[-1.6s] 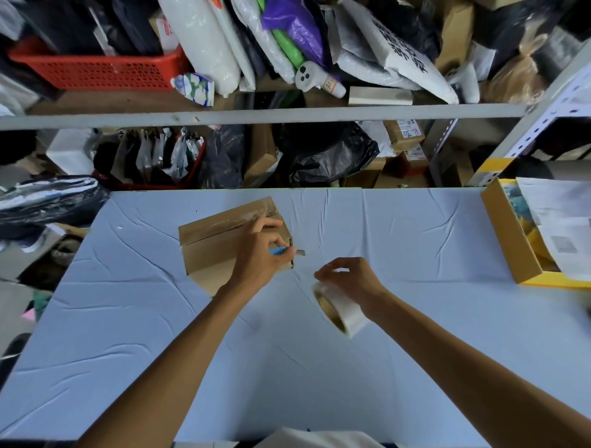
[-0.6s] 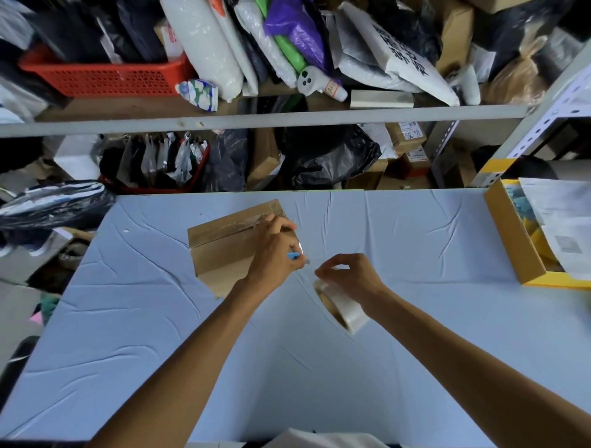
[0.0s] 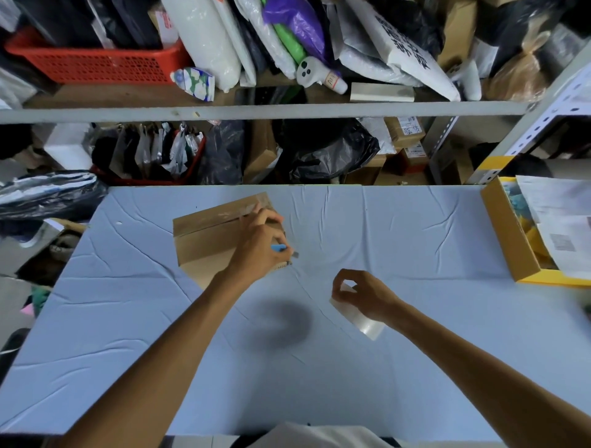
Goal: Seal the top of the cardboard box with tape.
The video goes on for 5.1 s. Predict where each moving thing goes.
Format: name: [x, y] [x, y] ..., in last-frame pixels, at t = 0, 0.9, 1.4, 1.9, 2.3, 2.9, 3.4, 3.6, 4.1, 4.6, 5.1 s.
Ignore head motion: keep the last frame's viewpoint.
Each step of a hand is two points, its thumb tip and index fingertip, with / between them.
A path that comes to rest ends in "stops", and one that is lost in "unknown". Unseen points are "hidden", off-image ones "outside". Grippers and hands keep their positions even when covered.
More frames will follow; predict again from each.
roll of clear packing tape: [358, 315] [351, 329] [343, 286] [349, 299] [342, 305] stops
small blue utility knife: [283, 249] [283, 254] [281, 297] [280, 308] [265, 314] stops
left hand: [290, 251]/[284, 252] [290, 256]/[283, 256] [295, 298]/[287, 301] [286, 304]/[275, 303] [273, 251]/[277, 247] [288, 234]/[283, 214] [285, 241]/[279, 217] [286, 242]/[279, 218] [284, 245]/[278, 219] [285, 248]/[278, 220] [273, 248]/[269, 200]
right hand: [333, 292]/[336, 295] [331, 343]/[306, 278] [329, 299]/[330, 258] [329, 316]/[325, 284] [312, 254]/[308, 237] [289, 246]/[290, 234] [283, 250]/[285, 231] [282, 246]/[289, 233] [288, 244]/[291, 233] [290, 232]/[292, 249] [288, 240]/[280, 241]

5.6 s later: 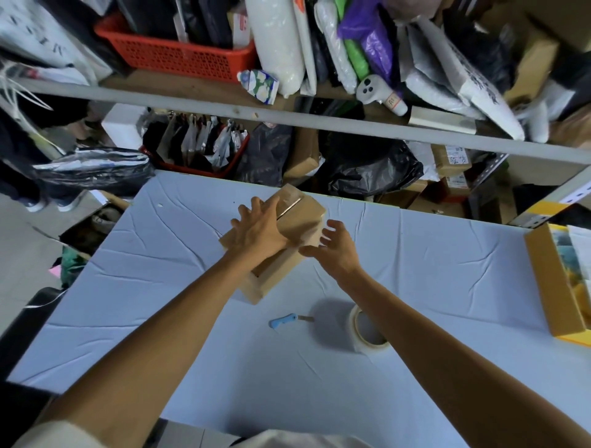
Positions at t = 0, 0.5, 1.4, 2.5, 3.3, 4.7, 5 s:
brown cardboard box: [274, 242] [296, 248] [277, 259] stops
roll of clear packing tape: [369, 330] [369, 330] [369, 330] [372, 331] [388, 221] [367, 235] [370, 242]
left hand: [300, 243]/[278, 197] [257, 235]/[288, 201] [287, 277]/[287, 223] [303, 283]/[300, 215] [357, 219]/[366, 203] [353, 216]/[349, 216] [336, 212]/[340, 216]
right hand: [297, 251]/[322, 224] [313, 279]/[322, 218] [329, 246]/[331, 236] [355, 333]/[361, 319] [381, 238]/[378, 223] [363, 242]/[363, 231] [365, 237]/[367, 234]

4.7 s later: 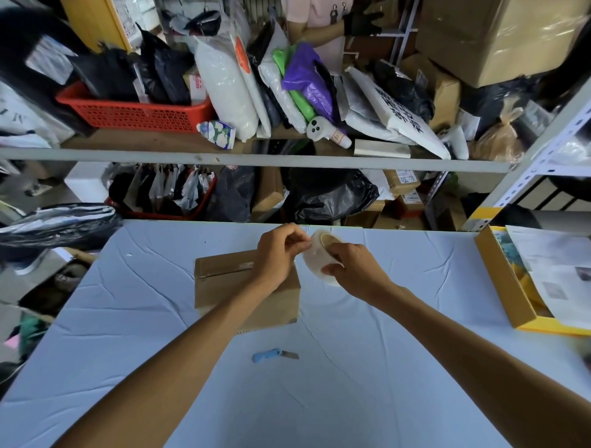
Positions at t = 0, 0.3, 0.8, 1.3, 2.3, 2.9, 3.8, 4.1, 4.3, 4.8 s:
roll of clear packing tape: [326, 257] [329, 263] [336, 290] [331, 305] [313, 314] [320, 326] stops
left hand: [312, 241]/[309, 241] [297, 239]/[300, 243] [304, 241]/[300, 239] [301, 237]/[300, 236] [289, 237]/[286, 233] [293, 235]/[290, 229] [290, 246]/[288, 237] [291, 246]/[289, 238] [291, 246]/[289, 238] [291, 245]/[288, 205]
right hand: [324, 264]/[324, 254] [326, 259]/[329, 256] [317, 267]/[335, 279] [313, 282]/[331, 291] [304, 278]/[316, 292] [307, 284]/[316, 299] [304, 286]/[320, 306] [303, 282]/[326, 286] [302, 280]/[326, 279] [303, 282]/[324, 288]

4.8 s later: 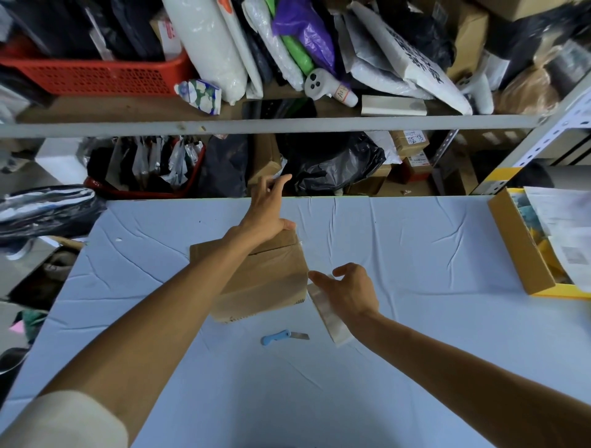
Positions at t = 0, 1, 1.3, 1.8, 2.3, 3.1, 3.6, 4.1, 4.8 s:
brown cardboard box: [252, 275] [252, 275] [252, 275] [252, 275] [252, 276] [254, 290] [249, 295] [246, 292] [248, 287]
roll of clear packing tape: [332, 313] [334, 312] [332, 311] [335, 315] [332, 284] [337, 284] [337, 299] [332, 277] [343, 286]
left hand: [295, 224]/[289, 178] [297, 229]/[294, 231] [296, 230]/[300, 208] [307, 220]/[310, 220] [291, 267]/[297, 233] [309, 252]/[307, 249] [300, 256]/[299, 261] [295, 249]/[293, 245] [297, 257]/[298, 242]
right hand: [312, 267]/[335, 270] [313, 270]/[336, 269] [310, 271]/[334, 268] [312, 273]/[337, 272] [311, 248]/[334, 248] [324, 261]/[329, 254] [312, 278]/[322, 275] [305, 259]/[315, 252] [314, 262]/[320, 255]

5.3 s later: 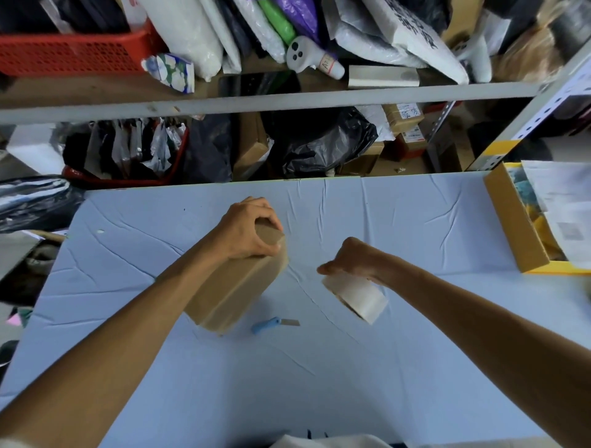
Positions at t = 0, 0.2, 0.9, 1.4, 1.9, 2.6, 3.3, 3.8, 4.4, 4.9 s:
brown cardboard box: [231, 272] [228, 269] [222, 266] [222, 265] stops
roll of clear packing tape: [356, 297] [335, 289] [335, 300] [335, 311] [336, 302] [342, 308] [337, 314] [347, 313] [365, 314] [362, 317]
small blue utility knife: [272, 324] [272, 324] [272, 324] [286, 324] [286, 315] [280, 252] [284, 257] [281, 258] [272, 262] [275, 263]
left hand: [280, 244]/[281, 229] [280, 241]/[282, 226] [284, 243]/[292, 218] [292, 323]/[281, 306] [295, 320]/[283, 321] [284, 251]/[277, 258] [288, 253]/[284, 262] [284, 254]/[281, 264] [280, 256]/[275, 265] [282, 260]/[276, 268]
right hand: [318, 269]/[337, 271] [317, 267]/[312, 267] [312, 269]/[311, 266] [315, 273]/[313, 268] [314, 269]/[314, 268] [309, 263]/[309, 268] [309, 268]/[304, 272] [314, 269]/[309, 274] [344, 288]/[336, 298] [335, 286]/[340, 291]

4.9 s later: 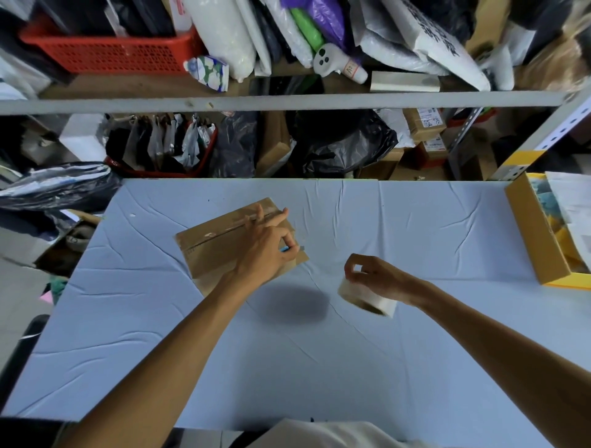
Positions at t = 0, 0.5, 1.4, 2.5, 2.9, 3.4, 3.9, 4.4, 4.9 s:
brown cardboard box: [237, 247] [235, 248] [239, 258] [240, 262] [240, 261] [238, 253] [239, 251] [249, 246] [269, 241]
roll of clear packing tape: [368, 296] [358, 269] [353, 271] [355, 282] stops
small blue utility knife: [289, 248] [292, 253] [298, 298] [288, 307] stops
left hand: [296, 246]/[290, 252] [297, 248]/[291, 253] [304, 300]/[302, 302] [298, 241]/[283, 211] [298, 252]/[284, 215] [295, 253]/[275, 210] [299, 255]/[276, 207] [307, 259]/[289, 193] [246, 261]/[225, 250]
right hand: [345, 275]/[350, 279] [339, 284]/[350, 241] [361, 291]/[352, 264] [303, 246]/[303, 236] [306, 250]/[301, 237] [301, 248]/[301, 240] [303, 244]/[302, 259] [308, 240]/[317, 257] [320, 235]/[320, 243]

